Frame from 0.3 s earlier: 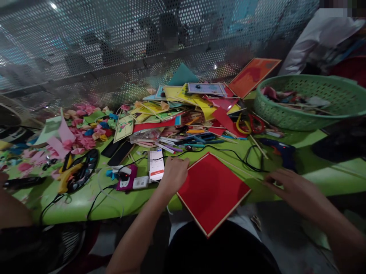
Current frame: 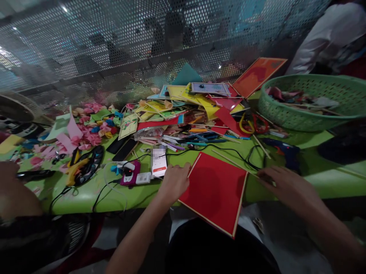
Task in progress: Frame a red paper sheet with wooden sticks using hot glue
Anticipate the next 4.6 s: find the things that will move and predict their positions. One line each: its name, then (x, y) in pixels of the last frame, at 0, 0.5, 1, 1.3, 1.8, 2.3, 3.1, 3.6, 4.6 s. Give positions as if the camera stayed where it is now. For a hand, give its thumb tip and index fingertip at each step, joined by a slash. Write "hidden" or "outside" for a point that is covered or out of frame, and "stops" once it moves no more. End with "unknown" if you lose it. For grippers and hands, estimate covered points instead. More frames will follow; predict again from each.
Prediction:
red paper sheet with stick border: (214, 191) (214, 191) (210, 190) (206, 187) stops
thin wooden stick: (236, 165) (233, 163) (221, 165) (211, 162) (210, 160) (210, 159) stops
left hand: (185, 176)/(188, 170) (197, 170)/(202, 163) (194, 174)/(195, 166) (193, 175)/(193, 167) (193, 172)/(193, 165) (193, 169)/(194, 160) (194, 168)/(195, 159) (192, 167)/(193, 159) (184, 163)/(188, 158)
right hand: (257, 178)/(259, 178) (261, 171)/(262, 174) (247, 169)/(243, 170) (233, 165)/(231, 164) (231, 163)/(229, 163) (233, 160)/(230, 161) stops

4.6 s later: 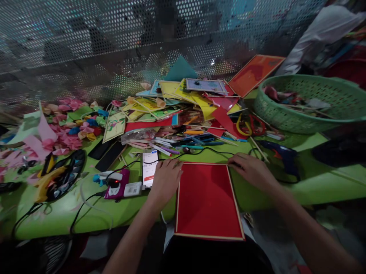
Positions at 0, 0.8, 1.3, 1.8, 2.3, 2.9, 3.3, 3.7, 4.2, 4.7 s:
thin wooden stick: (205, 164) (218, 162) (222, 159) (215, 157) (210, 154) (198, 135) (203, 125) (200, 130) (198, 128) (201, 131)
orange-handled cutters: (195, 132) (195, 132) (195, 132) (195, 132) (195, 132) (230, 110) (238, 109) (228, 122) (219, 134) (212, 137)
left hand: (180, 170)/(183, 163) (214, 164)/(215, 158) (218, 163)/(218, 166) (210, 161)/(212, 163) (205, 156)/(207, 159) (199, 136)/(199, 140) (205, 127)/(204, 132) (202, 131)/(200, 135) (198, 130)/(198, 134) (198, 135)/(199, 136)
right hand: (230, 163)/(227, 165) (230, 162)/(229, 164) (228, 163)/(225, 165) (208, 136)/(204, 136) (189, 128)/(190, 125) (227, 127)/(231, 120) (235, 130)/(239, 119) (222, 136)/(214, 134) (215, 146)/(208, 128) (210, 149)/(204, 133)

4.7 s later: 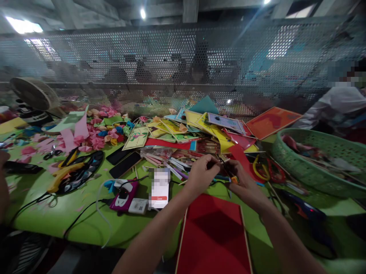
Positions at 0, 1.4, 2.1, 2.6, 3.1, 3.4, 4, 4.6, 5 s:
thin wooden stick: (221, 163) (220, 164) (222, 164) (222, 164) (221, 164) (214, 161) (209, 155) (231, 190) (217, 199)
orange-handled cutters: (230, 171) (231, 170) (232, 171) (231, 170) (229, 170) (233, 166) (220, 152) (217, 164) (217, 164)
left hand: (218, 166)/(219, 167) (218, 167)/(221, 169) (219, 168)/(220, 167) (219, 168)/(222, 170) (217, 167)/(218, 171) (213, 163)/(214, 167) (203, 159)/(209, 157) (222, 190)/(230, 189) (199, 182)/(203, 184)
right hand: (228, 184)/(223, 165) (225, 179)/(221, 171) (227, 180)/(223, 172) (227, 181)/(224, 175) (226, 180)/(220, 172) (229, 175)/(224, 167) (209, 157)/(211, 152) (236, 196)/(234, 199) (236, 206)/(232, 208)

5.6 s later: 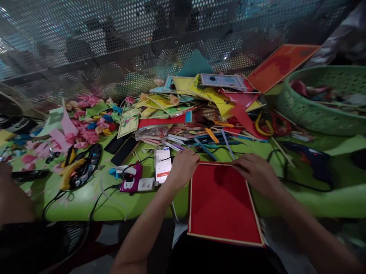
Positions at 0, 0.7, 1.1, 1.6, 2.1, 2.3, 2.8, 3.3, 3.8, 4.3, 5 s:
thin wooden stick: (215, 163) (219, 162) (219, 162) (219, 159) (215, 168) (225, 198) (225, 199) (226, 200) (226, 202) (226, 203) (222, 199)
blue hot glue gun: (312, 158) (312, 158) (312, 158) (312, 158) (312, 158) (312, 158) (313, 157) (332, 149) (247, 145) (268, 141) (247, 163)
left hand: (197, 162)/(198, 164) (196, 160)/(196, 163) (196, 160)/(197, 162) (194, 158)/(196, 160) (185, 169)/(191, 170) (196, 188)/(200, 191) (196, 195)/(203, 198) (196, 196)/(204, 198) stops
right hand: (233, 165)/(231, 166) (247, 163)/(244, 165) (245, 163)/(242, 164) (312, 164)/(308, 159) (219, 157)/(214, 157) (226, 152)/(220, 151) (310, 159)/(328, 162) (327, 163)/(338, 157) (247, 156)/(239, 153) (258, 156)/(257, 149) (240, 177)/(244, 177)

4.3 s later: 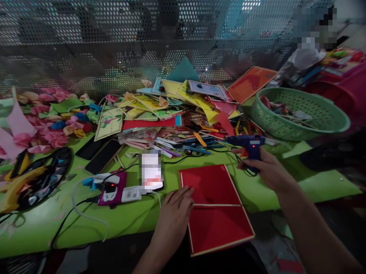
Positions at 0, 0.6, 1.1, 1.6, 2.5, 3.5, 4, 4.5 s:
blue hot glue gun: (250, 145) (233, 166) (211, 170) stops
left hand: (188, 203)/(193, 204) (186, 203)/(194, 203) (188, 204)/(195, 198) stops
right hand: (242, 159)/(240, 152) (228, 179)/(230, 179) (208, 179)/(211, 180) (205, 181)/(205, 180) (204, 181)/(204, 179) (206, 181)/(212, 184) (208, 181)/(213, 182) (206, 180)/(208, 180)

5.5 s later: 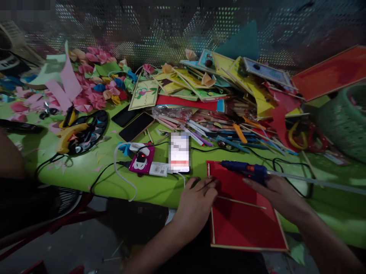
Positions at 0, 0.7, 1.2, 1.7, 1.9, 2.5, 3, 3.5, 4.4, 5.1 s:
thin wooden stick: (241, 202) (240, 202) (240, 201) (240, 201) (239, 200) (239, 201) (239, 201) (235, 164) (229, 157) (229, 157)
blue hot glue gun: (250, 170) (255, 171) (258, 172) (258, 172) (259, 171) (258, 172) (264, 173) (301, 168) (280, 159) (273, 151)
left hand: (213, 195)/(218, 192) (212, 194)/(218, 192) (211, 193)/(219, 190) (212, 193)/(218, 192) (212, 193)/(219, 193) (212, 193)/(219, 193) (211, 193)/(218, 194) (204, 164)/(206, 167) (293, 188)/(279, 183) (275, 180)/(270, 177)

